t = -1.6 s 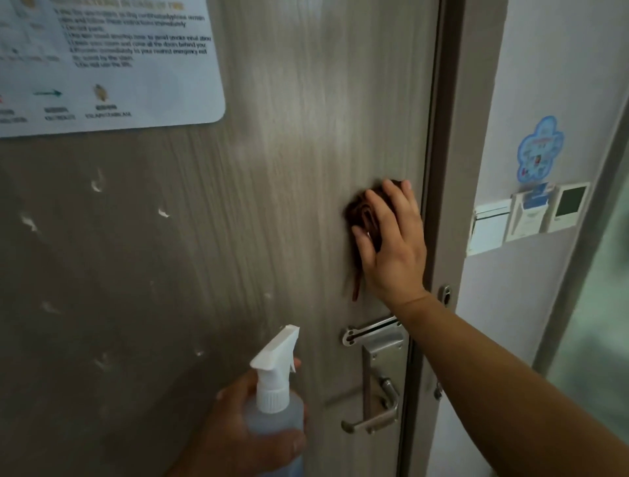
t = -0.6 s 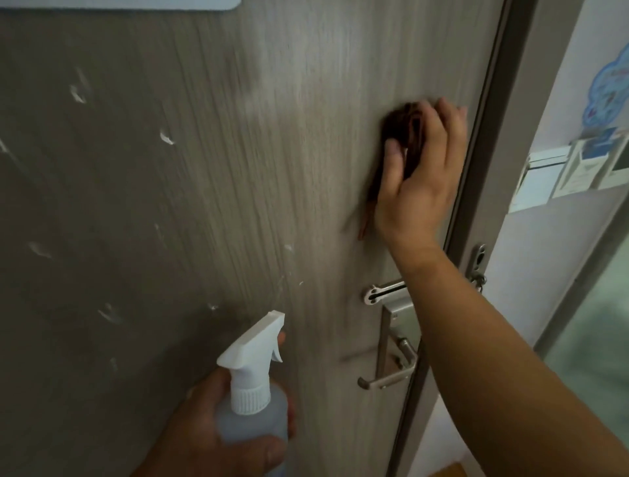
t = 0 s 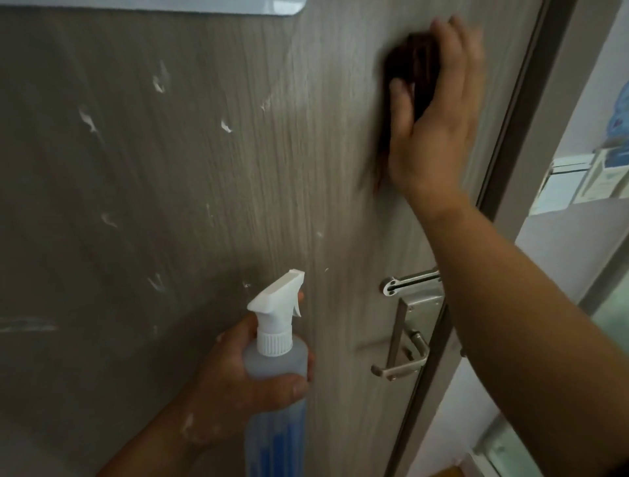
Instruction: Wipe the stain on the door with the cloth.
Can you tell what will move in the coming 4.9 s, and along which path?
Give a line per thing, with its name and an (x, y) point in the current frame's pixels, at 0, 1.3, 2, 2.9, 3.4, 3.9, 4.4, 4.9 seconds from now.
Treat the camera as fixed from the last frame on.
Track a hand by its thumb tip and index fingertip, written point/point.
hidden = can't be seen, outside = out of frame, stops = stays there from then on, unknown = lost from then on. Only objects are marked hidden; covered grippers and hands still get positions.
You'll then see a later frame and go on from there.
spray bottle with blue liquid: (276, 384) (268, 382) (265, 383) (260, 386) (245, 390) (228, 394) (161, 367) (104, 309)
dark brown cloth: (417, 77) (394, 34) (357, 84) (352, 263) (391, 207) (381, 93) (313, 185) (284, 247)
left hand: (317, 394)/(306, 313) (306, 395)/(289, 312) (307, 403)/(291, 324) (302, 415)/(287, 321) unknown
right hand: (402, 84)/(437, 42) (381, 54)/(408, 4) (354, 99)/(369, 52) (346, 266)/(366, 239) (383, 211)/(422, 195) (370, 110)/(405, 65) (307, 197)/(310, 159) (284, 265)/(270, 236)

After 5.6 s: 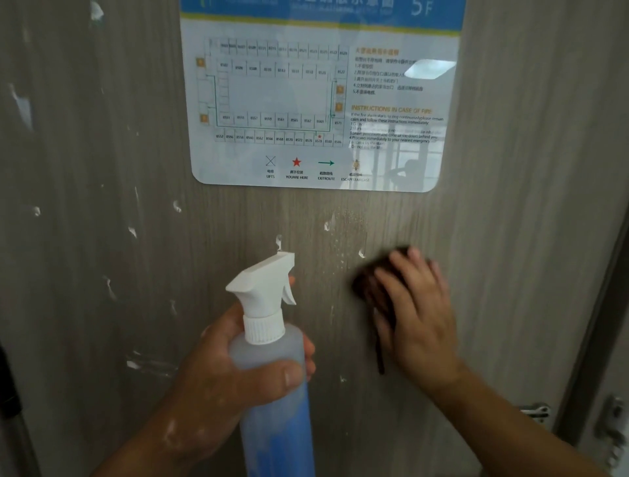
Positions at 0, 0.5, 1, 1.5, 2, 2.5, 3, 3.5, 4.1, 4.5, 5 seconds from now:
spray bottle with blue liquid: (270, 379) (261, 384) (254, 387) (246, 411) (260, 431) (287, 450) (316, 457) (367, 473) (416, 464) (420, 474) outside
dark brown cloth: (383, 283) (338, 340) (337, 364) (336, 340) (353, 266) (458, 198) (380, 415) (428, 410) (584, 221) (471, 319) (386, 444)
left hand: (311, 387)/(302, 310) (300, 406)/(297, 326) (293, 406)/(285, 332) (279, 425)/(276, 347) (291, 441)/(285, 362) (320, 456)/(312, 384) (356, 473)/(339, 378) outside/(381, 397) outside/(422, 402) outside/(425, 416) outside/(342, 456)
right hand: (377, 297)/(381, 264) (340, 355)/(322, 328) (337, 374)/(311, 358) (337, 355)/(319, 327) (350, 285)/(346, 253) (447, 214)/(460, 177) (380, 423)/(355, 411) (430, 418)/(401, 400) (584, 234)/(610, 197) (471, 323)/(465, 293) (386, 456)/(358, 438)

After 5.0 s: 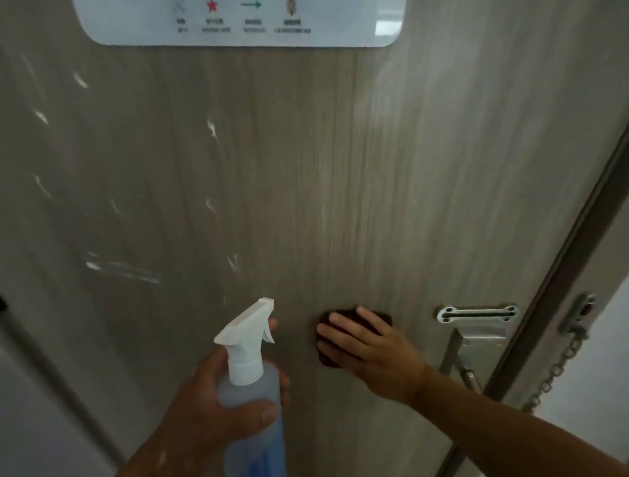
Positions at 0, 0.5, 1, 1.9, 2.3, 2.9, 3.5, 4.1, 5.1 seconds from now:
spray bottle with blue liquid: (250, 398) (221, 410) (197, 408) (180, 407) (165, 378) (152, 380) (168, 374) (135, 382) (136, 396)
dark brown cloth: (348, 337) (335, 194) (299, 217) (277, 288) (307, 229) (308, 263) (292, 275) (276, 343) (250, 208)
left hand: (284, 435)/(279, 338) (254, 434)/(252, 340) (221, 421)/(230, 348) (205, 425)/(214, 350) (190, 404)/(203, 319) (185, 401)/(190, 317) (197, 384)/(203, 319) (155, 401)/(175, 342) (159, 415)/(174, 345)
right hand: (346, 347)/(323, 333) (341, 214)/(334, 176) (311, 227)/(290, 204) (282, 297)/(264, 275) (313, 240)/(295, 211) (318, 270)/(297, 246) (301, 280)/(282, 259) (274, 354)/(254, 343) (262, 226)/(247, 191)

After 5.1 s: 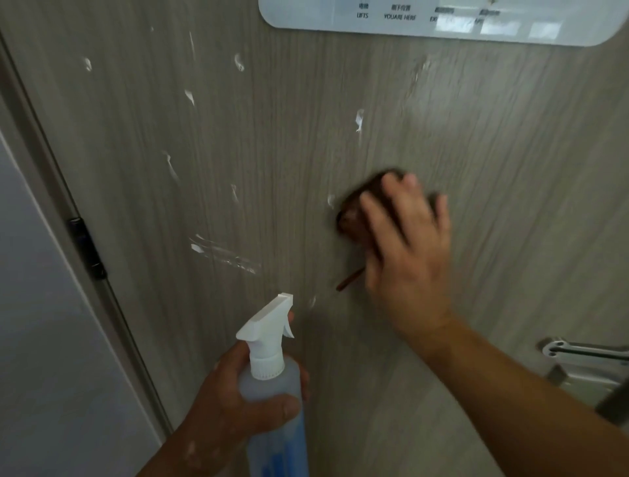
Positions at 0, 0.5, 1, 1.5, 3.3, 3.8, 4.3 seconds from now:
spray bottle with blue liquid: (271, 395) (272, 397) (267, 393) (258, 396) hidden (248, 401) (243, 366)
dark brown cloth: (371, 209) (349, 246) (323, 330) (329, 353) (345, 294) (347, 269) (333, 284)
left hand: (305, 422)/(296, 345) (302, 430)/(294, 361) (300, 404)/(290, 350) (292, 412)/(283, 345) unknown
right hand: (379, 229)/(374, 192) (362, 254)/(341, 231) (324, 336)/(304, 320) (328, 364)/(309, 350) (342, 289)/(339, 279) (337, 279)/(341, 244) (332, 283)/(317, 265)

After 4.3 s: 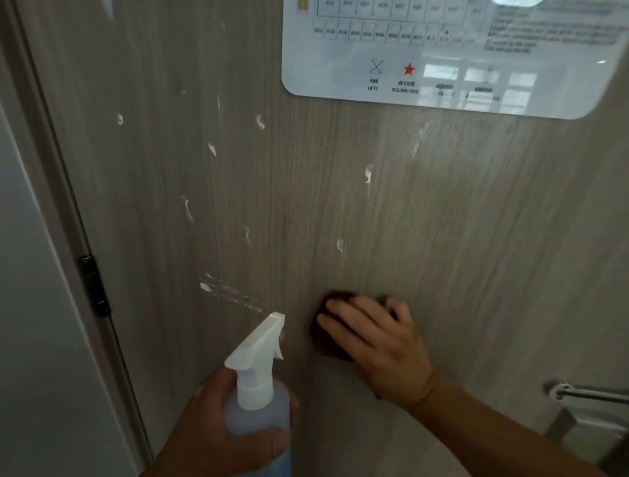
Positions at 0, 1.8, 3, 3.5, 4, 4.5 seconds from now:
spray bottle with blue liquid: (257, 415) (281, 339) (275, 297) (264, 316) (247, 331) (212, 365)
dark brown cloth: (341, 325) (409, 223) (408, 209) (357, 246) (348, 309) (341, 347)
left hand: outside/(287, 385) (292, 406)/(297, 300) (324, 340)/(315, 238) (317, 417)/(291, 307) (288, 392)/(295, 276) (243, 394)/(256, 308)
right hand: (340, 324)/(325, 306) (396, 244)/(403, 200) (397, 218)/(422, 176) (358, 260)/(353, 216) (351, 317)/(328, 288) (345, 352)/(318, 330)

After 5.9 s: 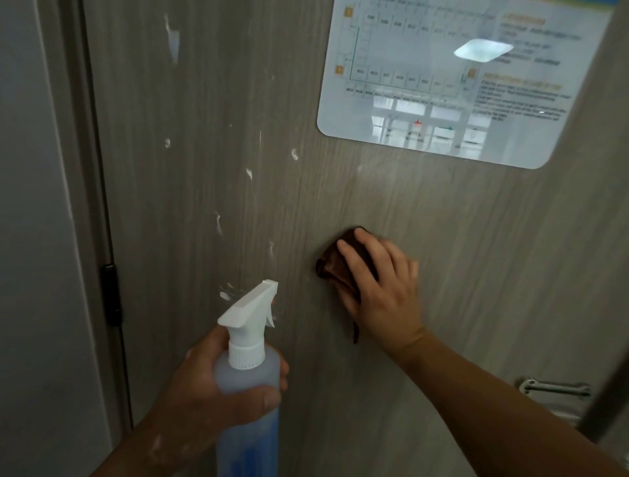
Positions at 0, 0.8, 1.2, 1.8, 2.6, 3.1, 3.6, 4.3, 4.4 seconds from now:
spray bottle with blue liquid: (248, 388) (247, 330) (246, 302) (215, 249) (174, 243) (144, 251) (140, 260) (136, 267) (141, 265)
dark brown cloth: (347, 262) (345, 264) (334, 219) (319, 251) (270, 110) (272, 123) (269, 173) (246, 91) (234, 70)
right hand: (341, 270)/(348, 236) (328, 270)/(341, 257) (318, 226)/(330, 212) (301, 261)/(309, 247) (258, 122)/(268, 98) (266, 139)/(270, 110) (272, 186)/(265, 164) (243, 106)/(244, 80) (227, 88)/(233, 62)

